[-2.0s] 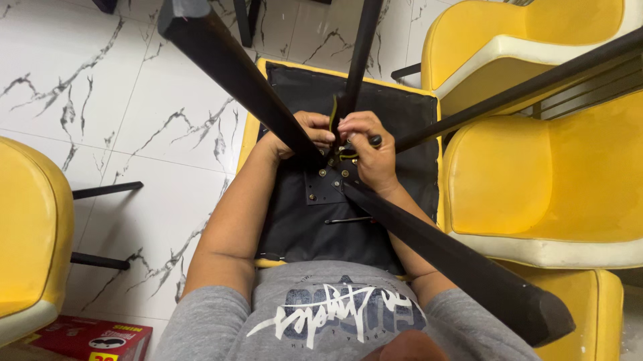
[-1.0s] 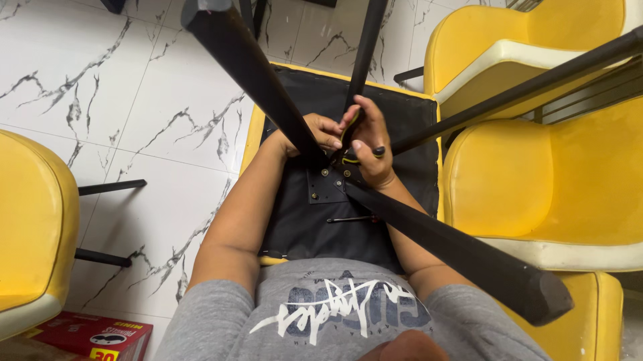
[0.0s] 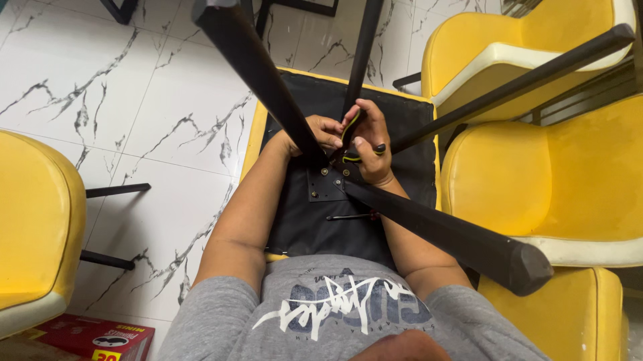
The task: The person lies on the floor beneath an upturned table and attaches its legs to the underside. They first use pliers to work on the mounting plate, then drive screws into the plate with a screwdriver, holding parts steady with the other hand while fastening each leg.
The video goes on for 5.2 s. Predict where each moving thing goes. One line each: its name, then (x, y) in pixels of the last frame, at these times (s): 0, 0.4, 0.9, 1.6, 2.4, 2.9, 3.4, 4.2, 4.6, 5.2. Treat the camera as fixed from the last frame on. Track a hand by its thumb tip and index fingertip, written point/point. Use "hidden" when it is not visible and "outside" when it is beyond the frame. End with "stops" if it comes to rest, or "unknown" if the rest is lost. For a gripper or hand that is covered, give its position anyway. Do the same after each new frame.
black and yellow pliers: (345, 146) (343, 127) (340, 118) (340, 127) (329, 125) (331, 132) (335, 129) (331, 124) (338, 125) (333, 129)
left hand: (339, 145)/(347, 138) (332, 128)/(338, 117) (326, 128)/(329, 118) (325, 137)/(331, 129) (321, 132)/(328, 116) (324, 134)/(328, 127) (328, 135)/(331, 126) (324, 130)/(321, 99) (332, 131)/(334, 122) (327, 133)/(328, 122)
right hand: (357, 144)/(358, 102) (352, 123)/(344, 64) (351, 118)/(328, 65) (349, 125)/(333, 86) (335, 122)/(311, 83) (336, 131)/(321, 89) (341, 129)/(325, 86) (337, 119)/(313, 81) (350, 121)/(334, 81) (338, 127)/(322, 86)

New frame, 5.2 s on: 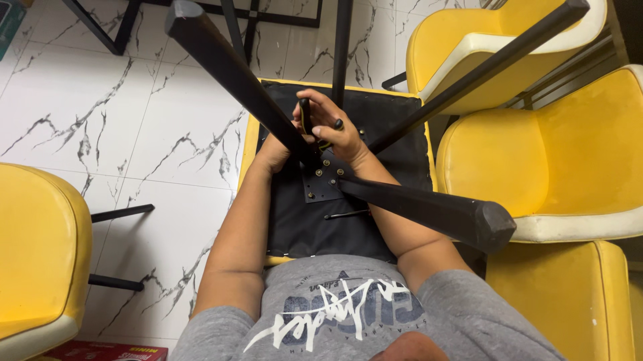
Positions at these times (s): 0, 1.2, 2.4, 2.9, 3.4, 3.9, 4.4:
left hand: (313, 139)/(313, 128) (313, 139)/(314, 129) (315, 139)/(315, 129) (313, 137)/(313, 127) (310, 136)/(304, 112) (312, 137)/(312, 130) (315, 138)/(317, 126)
right hand: (319, 133)/(299, 94) (319, 130)/(301, 91) (322, 134)/(303, 94) (317, 128)/(294, 91) (317, 123)/(284, 92) (321, 130)/(301, 90) (323, 134)/(308, 93)

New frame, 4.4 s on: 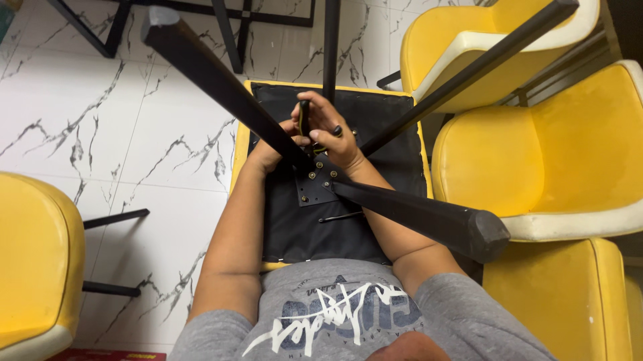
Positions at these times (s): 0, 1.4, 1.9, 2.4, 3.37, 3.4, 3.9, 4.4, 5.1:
black and yellow pliers: (310, 137) (323, 142) (315, 140) (323, 145) (316, 142) (316, 142) (316, 143) (327, 147) (321, 147)
left hand: (308, 140)/(311, 128) (322, 145)/(328, 132) (315, 146)/(321, 136) (322, 142)/(325, 138) (315, 145)/(319, 135) (315, 146)/(319, 135) (312, 142)/(316, 138) (321, 143)/(326, 139) (315, 145)/(320, 140)
right hand: (315, 136)/(300, 95) (332, 136)/(313, 86) (317, 138)/(300, 99) (330, 141)/(329, 97) (320, 132)/(300, 97) (321, 132)/(300, 96) (316, 141)/(305, 99) (334, 137)/(336, 97) (327, 135)/(325, 97)

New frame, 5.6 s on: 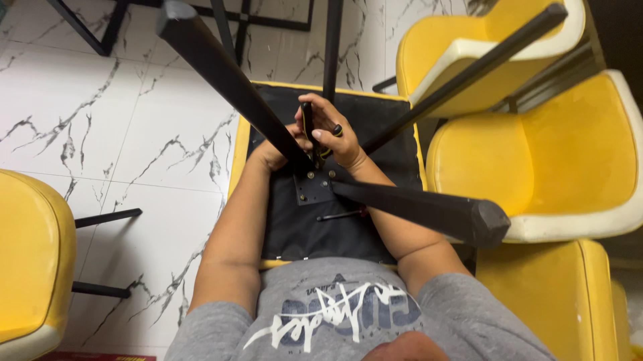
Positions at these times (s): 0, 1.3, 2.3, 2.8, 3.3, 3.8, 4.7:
right hand: (318, 135)/(301, 98) (317, 133)/(293, 100) (319, 143)/(303, 101) (324, 129)/(304, 90) (328, 148)/(324, 104) (329, 141)/(308, 98) (330, 136)/(323, 92)

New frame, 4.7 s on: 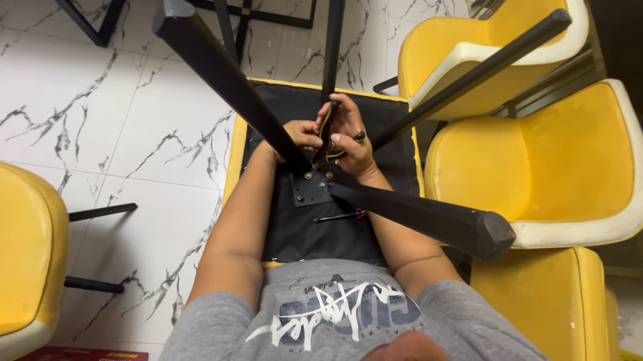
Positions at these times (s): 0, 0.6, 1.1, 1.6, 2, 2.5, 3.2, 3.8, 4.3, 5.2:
black and yellow pliers: (328, 143) (338, 130) (336, 131) (338, 134) (335, 131) (344, 143) (332, 132) (332, 133) (333, 136) (335, 138)
left hand: (319, 143)/(324, 135) (331, 131)/(334, 125) (331, 136)/(334, 129) (331, 138)/(332, 133) (329, 134)/(331, 127) (334, 134)/(335, 137) (327, 135)/(332, 119) (325, 135)/(330, 118) (327, 140)/(334, 123) (329, 143)/(332, 131)
right hand: (337, 139)/(332, 95) (349, 122)/(338, 76) (347, 127)/(331, 83) (351, 128)/(339, 91) (344, 119)/(326, 81) (359, 127)/(365, 107) (331, 113)/(321, 101) (340, 119)/(329, 102) (338, 127)/(327, 97) (350, 137)/(323, 99)

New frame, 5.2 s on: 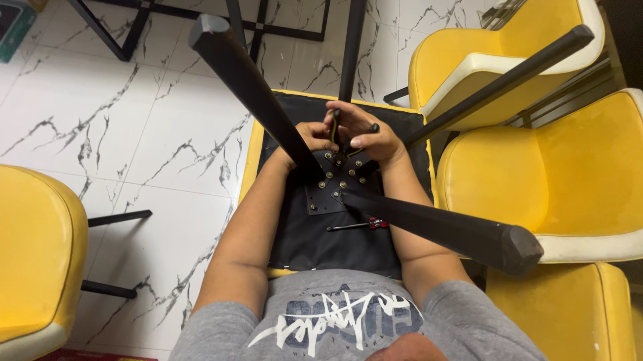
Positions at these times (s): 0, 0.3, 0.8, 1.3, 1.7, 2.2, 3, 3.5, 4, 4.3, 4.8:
black and yellow pliers: (342, 144) (343, 141) (340, 144) (341, 141) (339, 144) (345, 144) (345, 146) (342, 138) (341, 144) (332, 131) (332, 132)
left hand: (335, 148)/(338, 136) (338, 143)/(341, 134) (334, 149)/(333, 141) (332, 148)/(336, 136) (331, 148)/(336, 136) (338, 148)/(337, 139) (339, 146)/(339, 140) (333, 142)/(335, 131) (332, 144)/(335, 132) (325, 131)/(327, 119) (325, 135)/(327, 125)
right hand: (356, 144)/(330, 105) (357, 137)/(340, 98) (346, 135)/(328, 106) (354, 133)/(334, 102) (351, 136)/(331, 104) (362, 144)/(339, 106) (361, 140)/(347, 102) (352, 131)/(329, 98) (350, 138)/(334, 99) (341, 122)/(322, 83) (342, 124)/(319, 89)

